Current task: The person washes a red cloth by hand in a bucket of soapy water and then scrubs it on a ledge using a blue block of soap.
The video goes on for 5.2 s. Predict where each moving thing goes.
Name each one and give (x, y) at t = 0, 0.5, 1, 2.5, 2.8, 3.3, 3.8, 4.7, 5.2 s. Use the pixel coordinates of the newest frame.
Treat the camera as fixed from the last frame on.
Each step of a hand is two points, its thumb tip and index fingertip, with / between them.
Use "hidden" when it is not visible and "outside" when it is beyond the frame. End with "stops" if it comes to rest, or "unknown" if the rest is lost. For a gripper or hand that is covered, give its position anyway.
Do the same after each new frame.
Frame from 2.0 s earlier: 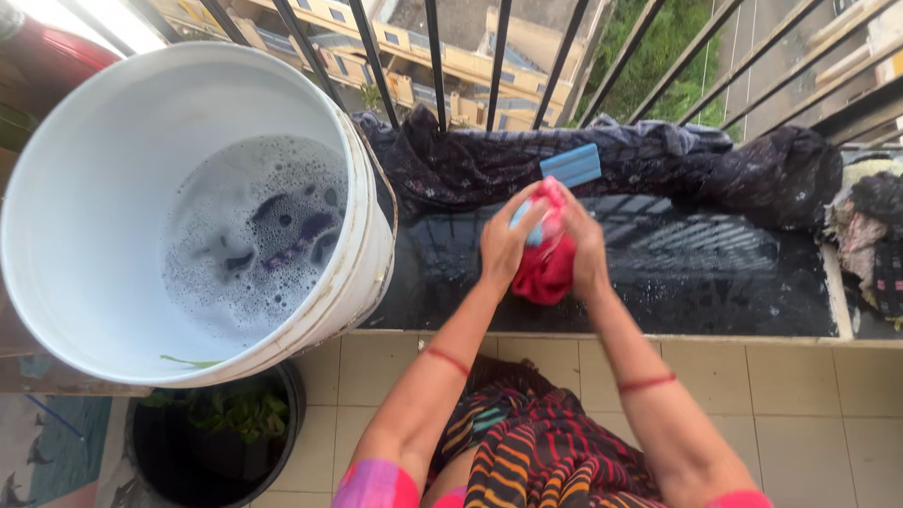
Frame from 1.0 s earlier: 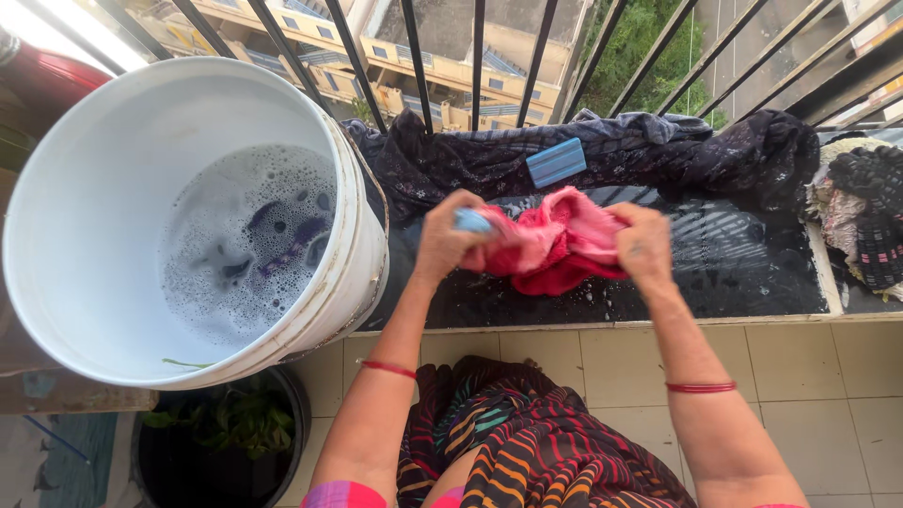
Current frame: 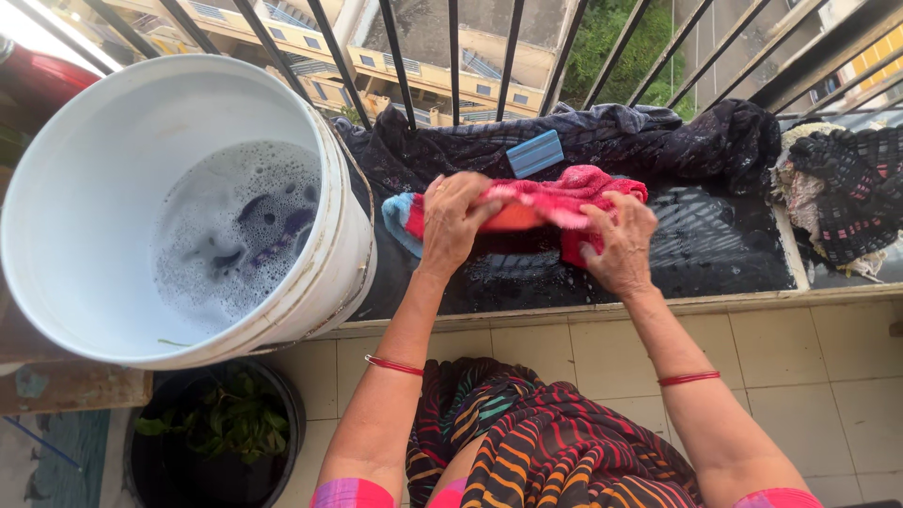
red and pink fleece cloth: (529, 212) (517, 206) (549, 229) (542, 232) (551, 233) stops
left hand: (499, 204)/(489, 195) (433, 167)/(426, 180) (481, 215)/(474, 188) (463, 225)/(444, 194) (464, 224)/(444, 194) (512, 231)/(497, 202) (542, 229)/(528, 199) (560, 214)/(531, 188) (531, 217)/(500, 194)
right hand: (589, 242)/(589, 205) (606, 214)/(597, 191) (548, 214)/(549, 189) (574, 205)/(599, 176) (501, 255)/(500, 219) (569, 222)/(584, 184) (570, 223)/(583, 185) (569, 227)/(582, 185) (568, 218)/(584, 181)

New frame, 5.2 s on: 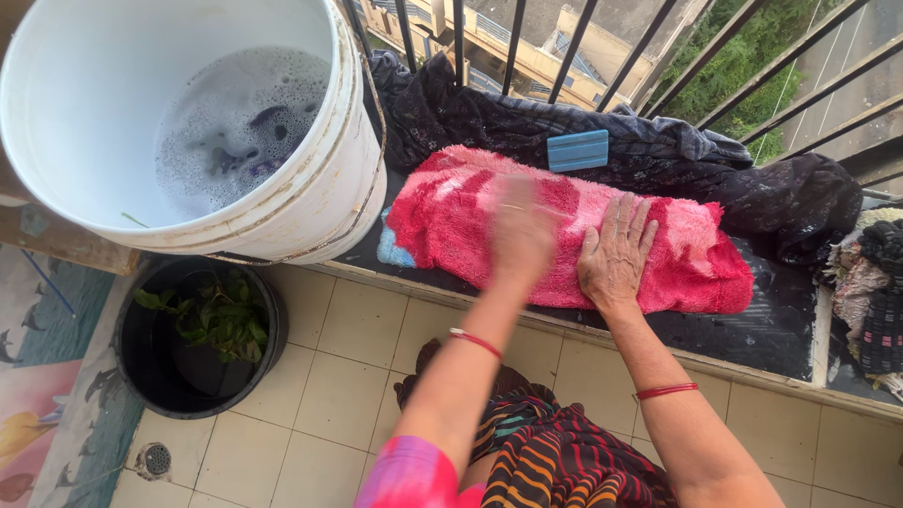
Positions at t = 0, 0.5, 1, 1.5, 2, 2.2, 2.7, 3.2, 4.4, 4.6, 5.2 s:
left hand: (549, 218)/(526, 184) (477, 202)/(452, 169) (487, 205)/(475, 174) (486, 202)/(476, 173) (488, 203)/(477, 175) (489, 202)/(478, 175) (513, 228)/(504, 190) (515, 228)/(504, 214) (513, 222)/(500, 196) (500, 201)/(488, 176) (491, 203)/(476, 175)
right hand: (588, 232)/(619, 198) (585, 229)/(618, 197) (616, 223)/(647, 191) (587, 228)/(607, 190) (546, 243)/(562, 201) (572, 229)/(600, 195) (534, 239)/(561, 199) (538, 224)/(536, 217) (552, 218)/(545, 207) (529, 228)/(540, 198) (526, 222)/(551, 190)

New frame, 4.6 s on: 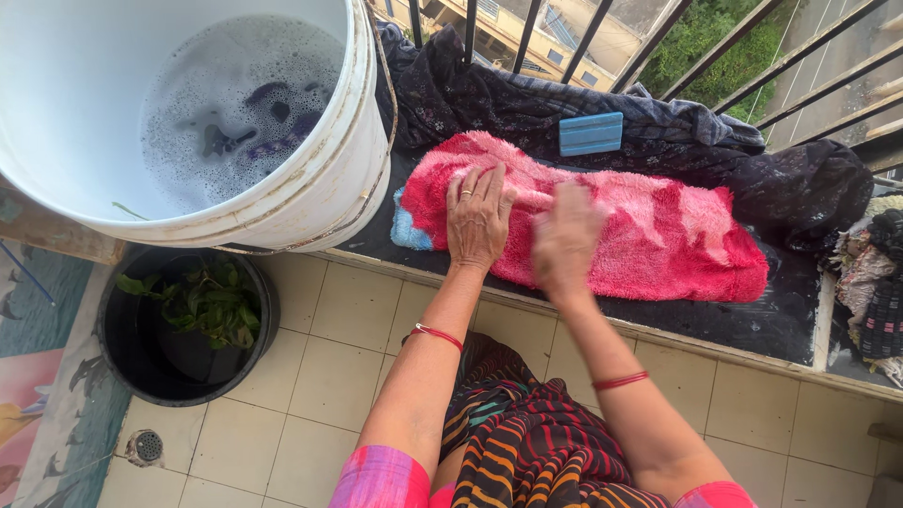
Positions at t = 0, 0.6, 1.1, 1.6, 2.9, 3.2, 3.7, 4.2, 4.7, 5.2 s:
red and pink fleece cloth: (571, 229) (579, 226) (575, 225) (577, 223) (592, 224) stops
left hand: (512, 190)/(499, 164) (501, 191)/(485, 162) (490, 189)/(480, 165) (483, 185)/(477, 163) (500, 184)/(479, 157) (498, 184)/(478, 157) (498, 187)/(488, 159) (503, 190)/(491, 160) (586, 305)/(598, 253) (590, 279)/(592, 267)
right hand: (540, 217)/(552, 186) (536, 211)/(563, 177) (560, 206)/(589, 170) (600, 203)/(626, 174) (573, 222)/(605, 191) (574, 239)/(594, 197) (521, 245)/(534, 198) (510, 245)/(533, 199) (635, 246)/(656, 210) (663, 301)/(652, 262)

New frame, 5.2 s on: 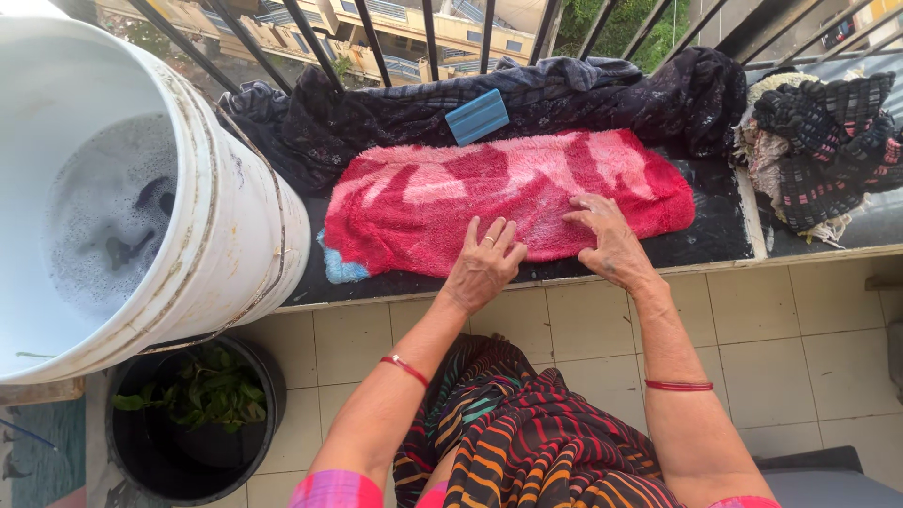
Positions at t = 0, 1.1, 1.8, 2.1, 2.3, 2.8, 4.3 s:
red and pink fleece cloth: (505, 203) (551, 183) (507, 200) (498, 201) (498, 206) (499, 209) (488, 226)
left hand: (516, 256)/(514, 244) (461, 208)/(442, 181) (458, 249)/(441, 235) (497, 226)/(492, 192) (491, 230)/(495, 192) (486, 231)/(475, 188) (388, 214)/(364, 165)
right hand: (590, 252)/(567, 219) (496, 224)/(513, 177) (488, 226)/(515, 175) (485, 235)/(499, 184) (542, 203)/(577, 154) (538, 200)/(571, 156) (532, 211)/(534, 194)

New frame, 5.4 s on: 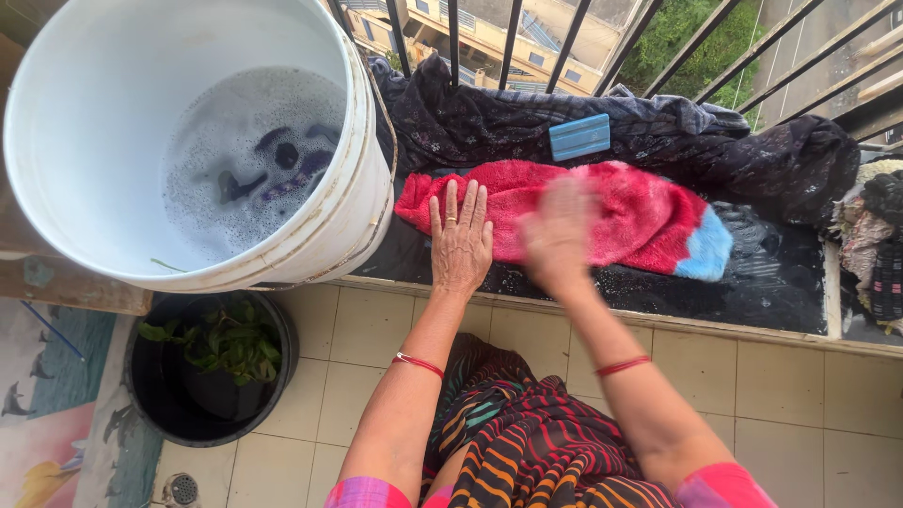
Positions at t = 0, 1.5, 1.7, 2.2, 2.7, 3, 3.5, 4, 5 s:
left hand: (490, 224)/(481, 186) (477, 223)/(470, 185) (477, 224)/(468, 185) (488, 229)/(483, 190) (486, 221)/(494, 218) (521, 223)/(552, 185) (519, 202)/(533, 190) (525, 199)/(534, 143) (488, 233)/(472, 175)
right hand: (526, 219)/(558, 181) (590, 197)/(634, 162) (488, 228)/(501, 184) (571, 211)/(584, 187) (616, 221)/(610, 205) (597, 245)/(587, 230) (625, 251)/(614, 220) (702, 197)/(695, 183) (475, 229)/(490, 189)

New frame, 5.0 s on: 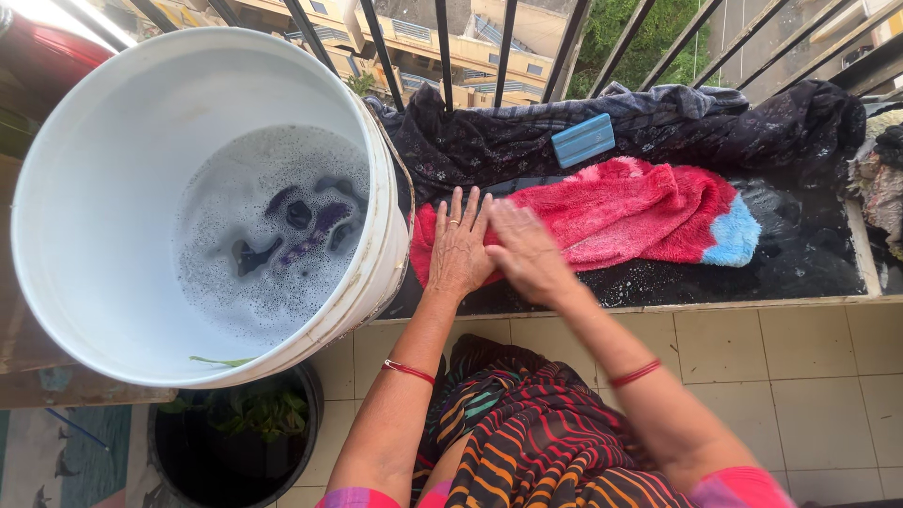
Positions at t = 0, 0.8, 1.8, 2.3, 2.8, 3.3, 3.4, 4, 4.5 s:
red and pink fleece cloth: (586, 220) (580, 222) (583, 223) (580, 222) (578, 222) (583, 224) (583, 228) (606, 200) (675, 150)
left hand: (512, 246)/(486, 191) (524, 252)/(484, 193) (522, 251)/(485, 193) (520, 250)/(486, 195) (519, 250)/(484, 195) (519, 246)/(486, 205) (519, 245)/(487, 204) (569, 290)/(535, 170) (583, 218)/(574, 184)
right hand: (500, 245)/(507, 203) (610, 195)/(647, 160) (595, 211)/(607, 175) (595, 216)/(608, 180) (572, 224)/(572, 192) (573, 272)/(565, 190) (576, 273)/(568, 199) (620, 190)/(619, 146) (741, 194)/(752, 107)

